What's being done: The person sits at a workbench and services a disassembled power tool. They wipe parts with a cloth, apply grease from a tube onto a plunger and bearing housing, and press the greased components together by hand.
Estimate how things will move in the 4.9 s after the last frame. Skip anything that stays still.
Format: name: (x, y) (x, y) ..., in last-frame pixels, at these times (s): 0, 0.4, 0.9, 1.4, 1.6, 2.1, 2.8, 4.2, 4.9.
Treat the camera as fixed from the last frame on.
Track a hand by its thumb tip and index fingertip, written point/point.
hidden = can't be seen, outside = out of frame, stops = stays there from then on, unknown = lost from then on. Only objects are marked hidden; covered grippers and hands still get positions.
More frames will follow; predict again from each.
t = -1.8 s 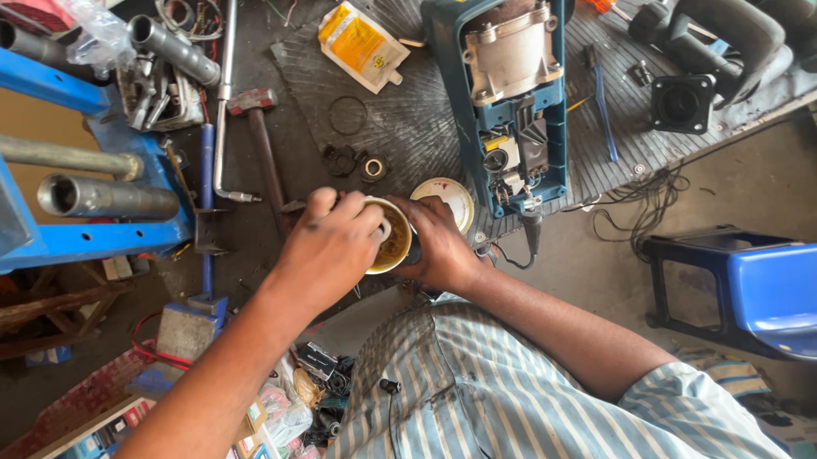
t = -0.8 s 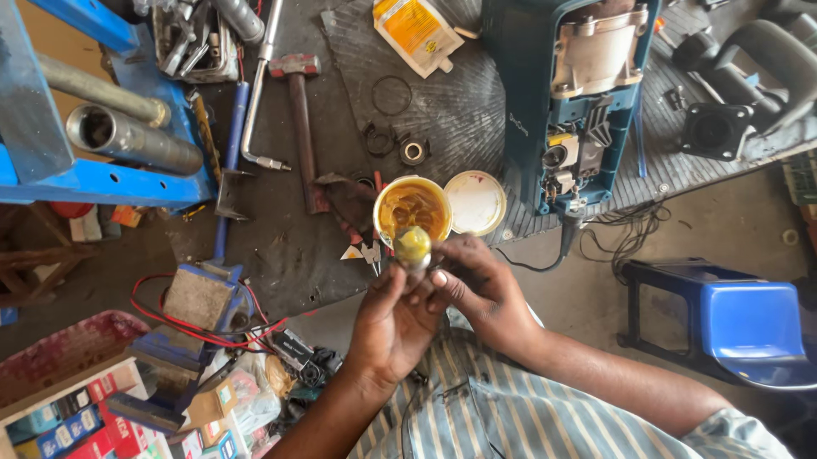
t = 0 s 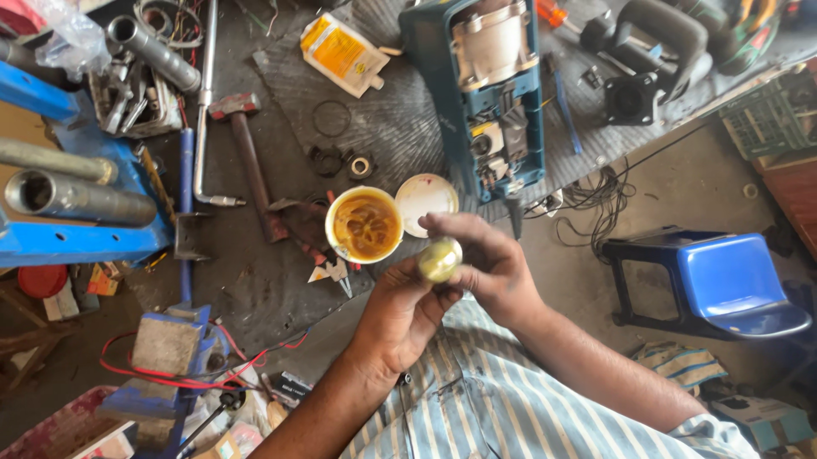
cylindrical metal plunger: (439, 260) (485, 242) (544, 215) (533, 215) (534, 216) (532, 219) (554, 223) (546, 200) (557, 187)
left hand: (430, 267)/(442, 262) (482, 254)/(499, 247) (511, 232)/(505, 221) (553, 280)/(517, 196) (581, 276)/(520, 196) (582, 305)/(535, 224) (561, 326)/(508, 206) (614, 326)/(560, 244) (611, 286)/(585, 208)
right hand: (452, 282)/(442, 228) (510, 275)/(498, 223) (563, 252)/(558, 201) (561, 246)/(558, 202) (566, 242)/(559, 202) (567, 222)/(544, 199) (581, 239)/(577, 206) (576, 217)/(570, 189) (598, 200)/(582, 203)

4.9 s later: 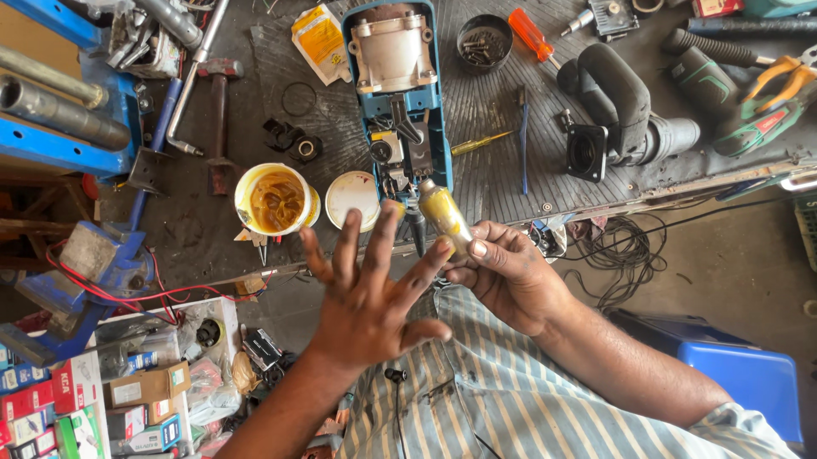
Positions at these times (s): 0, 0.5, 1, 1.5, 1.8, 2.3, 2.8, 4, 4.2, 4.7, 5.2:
cylindrical metal plunger: (446, 218) (459, 231) (493, 271) (636, 294) (724, 271) (750, 203) (738, 174) (756, 132) (762, 133) outside (749, 77)
black bearing housing with side handle: (615, 122) (615, 122) (615, 122) (615, 122) (611, 139) (602, 142) (577, 187) (643, 173) (645, 181) (641, 183) (614, 203)
left hand: (447, 333)/(444, 244) (439, 346)/(431, 237) (372, 356)/(446, 295) (588, 245)/(552, 157) (627, 178)/(609, 67) (628, 180)/(607, 75) (602, 222)/(610, 116) (675, 210)/(647, 136) (675, 219)/(644, 146) (671, 223)/(641, 150) (614, 234)/(608, 144)
right hand: (480, 243)/(470, 243) (489, 266)/(483, 240) (512, 314)/(531, 282) (665, 317)/(655, 300) (758, 288)/(745, 265) (797, 219)/(776, 200) (777, 185)/(754, 160) (791, 161)/(807, 96) (800, 162)/outside outside outside

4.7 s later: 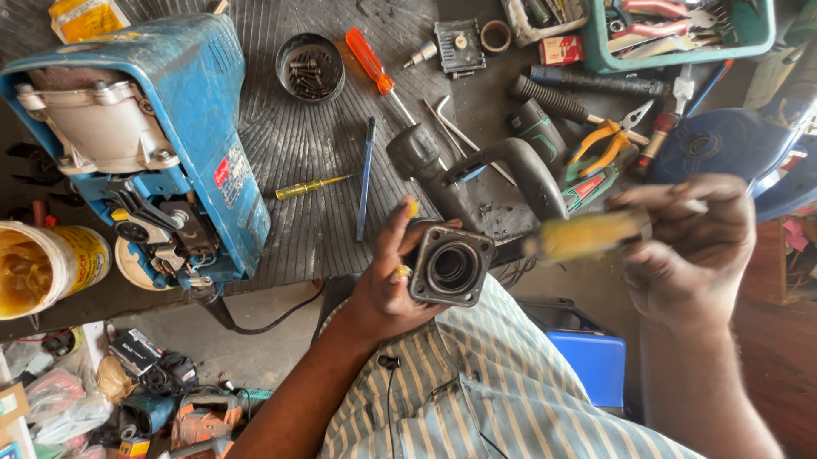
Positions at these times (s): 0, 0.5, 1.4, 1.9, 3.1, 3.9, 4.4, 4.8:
cylindrical metal plunger: (587, 236) (527, 182) (526, 189) (524, 188) (535, 164) (561, 116) (502, 118) (483, 29)
black bearing housing with side handle: (454, 252) (425, 274) (436, 267) (436, 267) (438, 249) (456, 203) (456, 214) (457, 211)
left hand: (474, 300)/(399, 275) (422, 309)/(362, 269) (404, 312)/(417, 278) (405, 305)/(420, 280) (454, 325)/(414, 261) (442, 251)/(425, 150) (447, 262)/(411, 160) (451, 258)/(409, 156)
right hand: (638, 254)/(677, 198) (587, 195)/(615, 154) (576, 208)/(619, 170) (571, 206)/(620, 166) (580, 183)/(633, 155) (607, 122)/(623, 99) (533, 131)/(503, 137) (454, 62)/(453, 41)

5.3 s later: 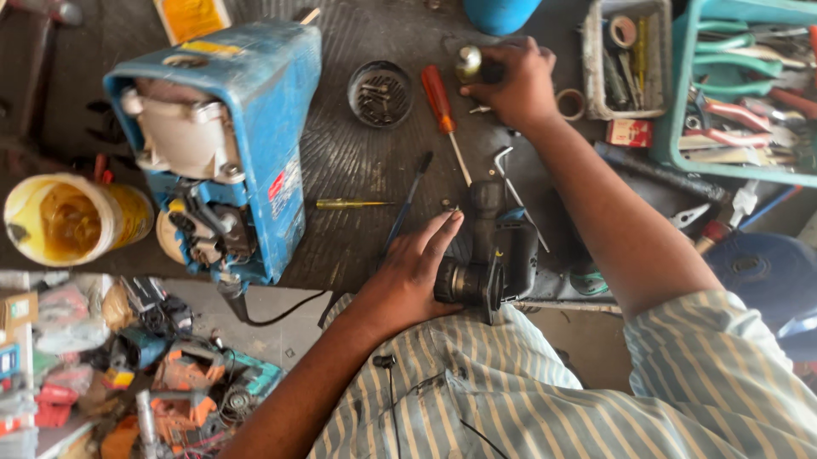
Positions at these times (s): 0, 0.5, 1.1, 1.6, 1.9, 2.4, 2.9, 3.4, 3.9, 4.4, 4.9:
dirty grey and red cloth: hidden hidden outside (142, 382) (219, 368) (188, 377) (214, 383) (225, 357) (240, 336) (309, 362) (214, 408)
left hand: (463, 311)/(455, 215) (330, 304)/(270, 289) outside (93, 354)/(178, 365) outside/(221, 429) (188, 394)/(223, 330) (198, 403)/(251, 404) (181, 381)/(204, 348) (224, 381)/(264, 346) (264, 426)/(298, 388) (222, 414)/(229, 382)
right hand: (446, 84)/(468, 32) (569, 108)/(582, 69) (496, 329)/(583, 344) (164, 444)/(122, 428) (227, 376)/(237, 347) (309, 419)/(167, 390) (206, 393)/(213, 346) (239, 380)/(248, 340) (253, 365)/(266, 355) (333, 335)/(330, 318) outside/(219, 423)

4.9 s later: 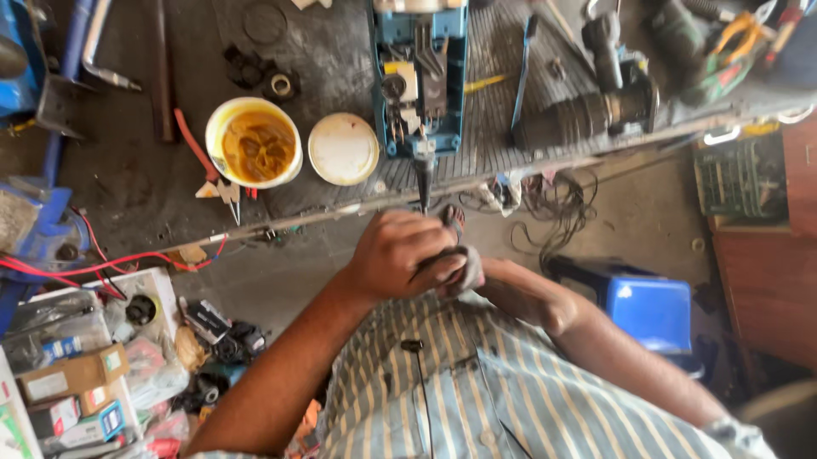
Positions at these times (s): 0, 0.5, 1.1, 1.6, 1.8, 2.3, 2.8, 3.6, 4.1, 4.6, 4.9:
white and yellow grease tub: (254, 143) (254, 143) (254, 143) (254, 143) (254, 143) (262, 144) (266, 133) (251, 3) outside stops
round white lid: (342, 149) (342, 149) (342, 146) (189, 145) (259, 144) (263, 141) (264, 132) hidden hidden hidden outside
dirty grey and red cloth: (454, 261) (348, 224) (364, 210) (319, 210) (300, 210) (249, 210) (254, 202) (395, 192) (496, 184) (481, 70) (481, 78)
small yellow tester screwdriver: (484, 83) (484, 83) (484, 83) (484, 83) (484, 83) (484, 83) (484, 83) (484, 83) (484, 83) (484, 83) (513, 85)
left hand: (462, 265)/(450, 245) (333, 199)/(308, 162) (341, 159)/(341, 158) (254, 209)/(224, 206) (252, 188)/(257, 177) (245, 150)/(203, 145) (229, 110)/(237, 109) unknown
right hand: (566, 313)/(456, 281) (422, 259)/(405, 208) (342, 194)/(369, 135) (358, 232)/(358, 162) (306, 161)/(313, 114) (267, 150)/(287, 106) (244, 86)/(264, 104) (538, 264)/(534, 240) (643, 179)/(678, 152) (693, 93)/(728, 56) (697, 78)/(728, 46)

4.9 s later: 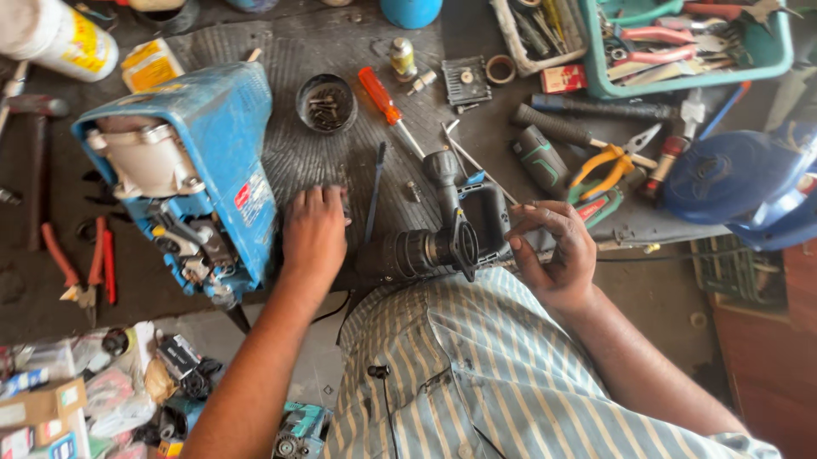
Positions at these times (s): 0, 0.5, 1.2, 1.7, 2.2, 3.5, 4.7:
black bearing housing with side handle: (449, 236) (449, 236) (449, 236) (449, 236) (449, 236) (449, 236) (468, 240)
dirty grey and red cloth: (337, 198) (423, 258) (429, 274) (346, 272) (431, 251) (286, 158) (316, 168)
small yellow tester screwdriver: (350, 216) (375, 238) (460, 275) (476, 246) (467, 250) (424, 260) (425, 267)
left hand: (345, 213)/(340, 191) (409, 258)/(413, 239) (437, 289)/(441, 264) (364, 267)/(367, 249) (444, 248)/(431, 241) (336, 259)/(356, 229) (451, 278)/(451, 226)
right hand: (512, 234)/(527, 212) (430, 296)/(438, 254) (475, 271)/(463, 290) (513, 260)/(503, 233) (498, 257)/(489, 254) (431, 299)/(428, 275) (463, 302)/(490, 219)

